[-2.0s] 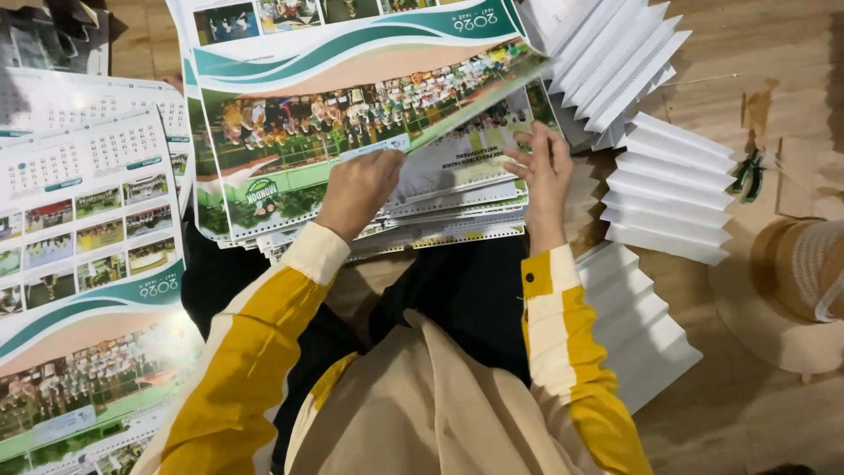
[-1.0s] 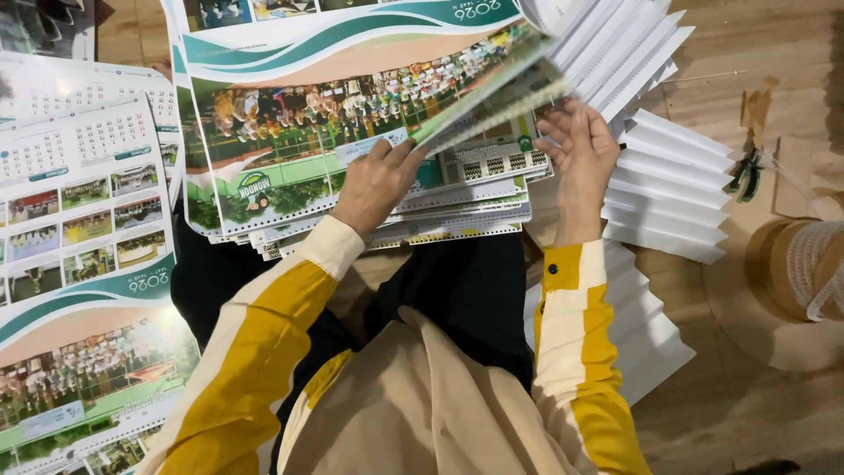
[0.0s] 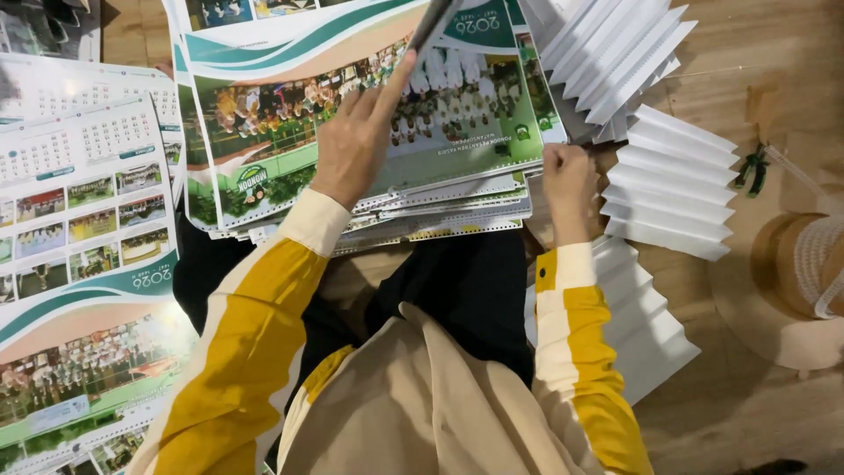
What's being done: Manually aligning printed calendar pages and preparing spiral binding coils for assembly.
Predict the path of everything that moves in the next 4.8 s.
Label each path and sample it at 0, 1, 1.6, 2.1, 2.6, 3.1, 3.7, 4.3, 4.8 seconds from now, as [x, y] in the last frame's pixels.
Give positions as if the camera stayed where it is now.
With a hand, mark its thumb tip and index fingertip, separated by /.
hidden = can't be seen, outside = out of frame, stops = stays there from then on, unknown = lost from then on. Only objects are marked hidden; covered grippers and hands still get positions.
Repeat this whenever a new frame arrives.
2026 calendar page set: [316, 99] hidden [378, 190] [355, 201] [372, 70] [321, 150] [355, 156] [359, 131] [359, 131]
right hand: [552, 149]/[547, 147] [524, 170]/[519, 164] [527, 225]/[528, 199] [527, 194]/[530, 172] [592, 45]/[632, 22] [542, 101]/[567, 65] [509, 140]/[526, 113] [163, 428]/[167, 434] [238, 241]/[224, 244]

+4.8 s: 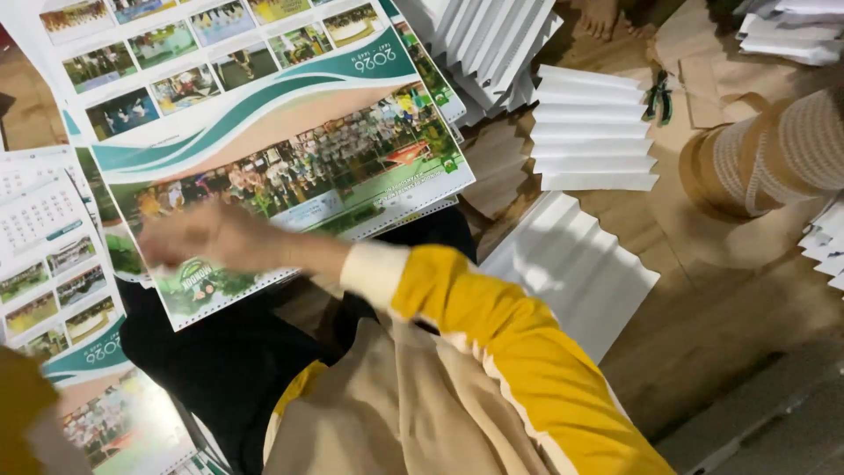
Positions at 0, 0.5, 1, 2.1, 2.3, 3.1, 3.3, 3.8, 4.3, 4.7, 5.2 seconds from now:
2026 calendar page set: [257, 119] [257, 119] [257, 119] [291, 166] [282, 169] [292, 173] stops
white wire binding coil: hidden hidden hidden hidden hidden [580, 263] [525, 230] [415, 238] [422, 226] [422, 213] [420, 215]
right hand: [164, 270]/[153, 277] outside [472, 158]/[471, 147] [475, 191]/[485, 166] [564, 242]/[575, 239] [559, 271]/[561, 272] [520, 233]/[515, 225] [404, 248]/[397, 232] [453, 216]/[447, 213] [441, 204]/[442, 211] [434, 206]/[439, 217]

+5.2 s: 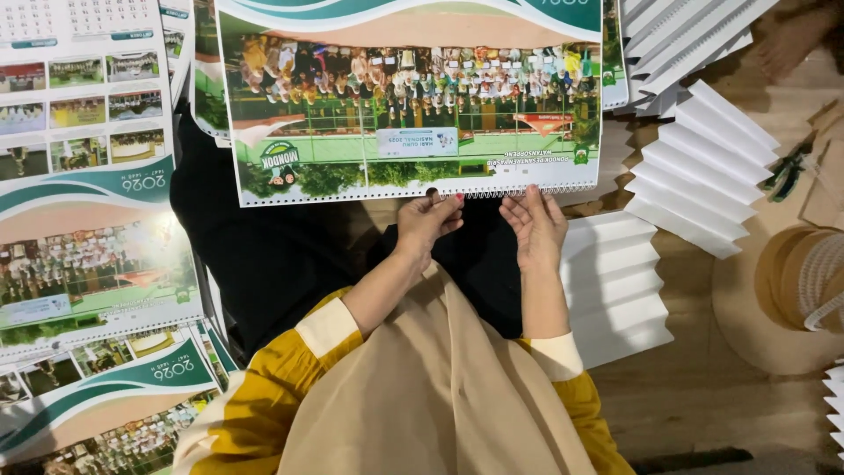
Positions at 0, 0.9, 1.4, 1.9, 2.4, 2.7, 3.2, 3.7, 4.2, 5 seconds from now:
2026 calendar page set: [411, 86] [411, 85] [413, 89] [409, 93] [417, 90] [424, 97] [431, 99] [429, 65] stops
white wire binding coil: [525, 193] [522, 193] [526, 194] [520, 194] [524, 194] [553, 169] stops
white wire binding coil: hidden hidden hidden hidden hidden hidden hidden [610, 308] [514, 213] [401, 212]
left hand: [460, 197]/[453, 202] [455, 193]/[445, 206] [458, 191]/[450, 207] [461, 196]/[454, 204] [461, 186]/[453, 200] [473, 176]/[464, 190] [476, 189]/[464, 189] [474, 231]/[479, 224] [452, 219]/[451, 207] [391, 218]/[394, 210]
right hand: [531, 185]/[529, 198] [551, 184]/[550, 193] [549, 187]/[551, 203] [533, 193]/[536, 188] [560, 186]/[558, 194] [599, 218]/[595, 216] [549, 342]/[557, 358] [575, 300]/[574, 298] [481, 217]/[478, 202] [442, 226]/[443, 215]

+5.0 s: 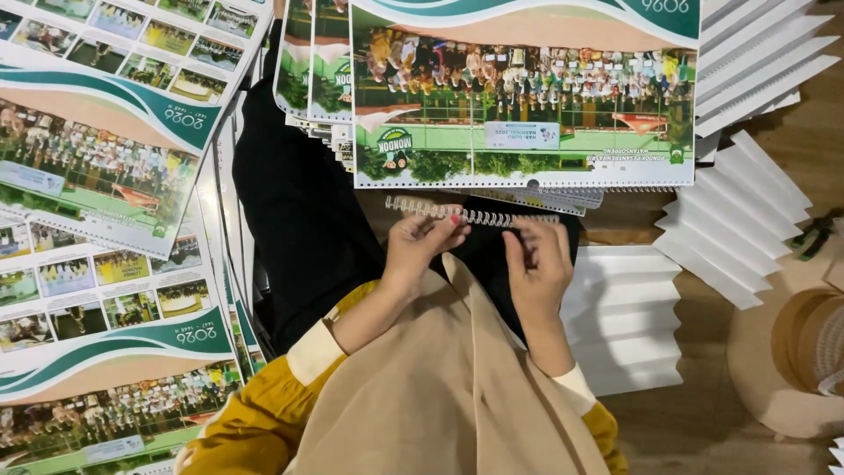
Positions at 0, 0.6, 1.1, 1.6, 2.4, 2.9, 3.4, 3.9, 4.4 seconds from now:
white wire binding coil: [472, 214] [445, 209] [437, 195] [435, 192] [435, 191] [437, 192] [439, 188] [450, 196] [450, 196]
left hand: [457, 219]/[457, 213] [430, 210]/[435, 209] [412, 197]/[417, 203] [408, 187]/[413, 198] [408, 188]/[399, 196] [410, 185]/[403, 193] [393, 185]/[388, 193] [435, 208]/[430, 214] [469, 240]/[471, 240]
right hand: [508, 233]/[512, 222] [489, 209]/[478, 201] [482, 196]/[476, 203] [478, 191]/[475, 203] [484, 185]/[483, 200] [481, 186]/[484, 192] [487, 187]/[489, 196] [622, 328]/[621, 338] [573, 388]/[576, 395]

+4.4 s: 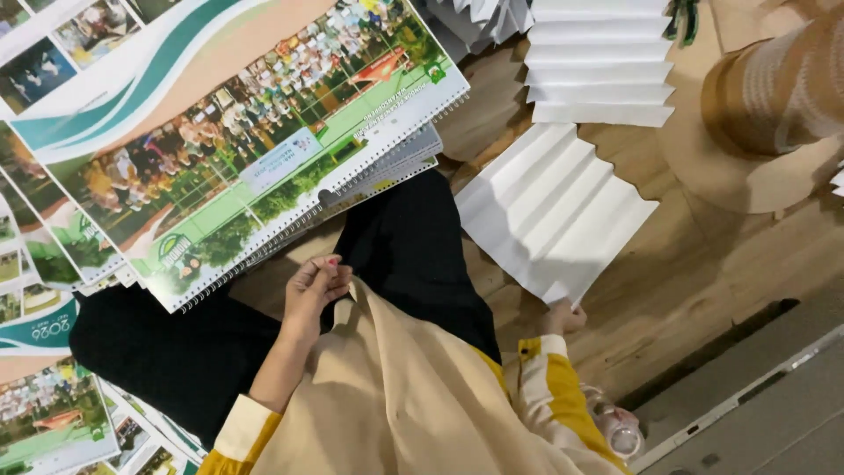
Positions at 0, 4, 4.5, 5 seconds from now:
2026 calendar page set: [224, 112] hidden outside [194, 26]
pleated white paper sheet: [554, 214] outside outside [656, 25]
stack of pleated white paper: [477, 22] outside outside outside
right hand: [563, 298]/[569, 302] [443, 28]/[457, 30] [517, 64]/[516, 74] [526, 148]/[518, 136]

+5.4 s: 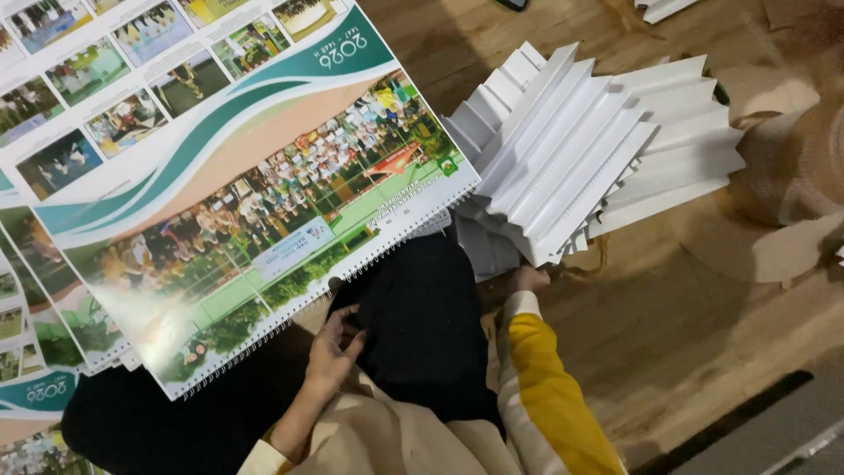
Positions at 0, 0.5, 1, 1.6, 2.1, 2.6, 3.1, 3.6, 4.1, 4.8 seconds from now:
2026 calendar page set: [211, 152] [211, 152] [211, 152] [211, 152] [211, 152] [211, 152] [211, 152] [242, 174] [226, 191] [136, 257]
pleated white paper sheet: [673, 139] [703, 201] [669, 217] stops
pleated white paper sheet: [609, 112] [641, 126] [615, 142] stops
stack of pleated white paper: [554, 165] [570, 258] [559, 278] [556, 322] stops
left hand: [363, 332]/[359, 309] [373, 350]/[358, 309] [377, 341]/[368, 307] outside outside unknown
right hand: [539, 268]/[537, 259] [563, 353]/[555, 349] [569, 375]/[579, 368] [688, 180]/[684, 166] outside [719, 19]/[715, 27] [483, 278]/[470, 276] [440, 203]/[449, 205] [466, 235]/[466, 246] [329, 333]/[347, 286]

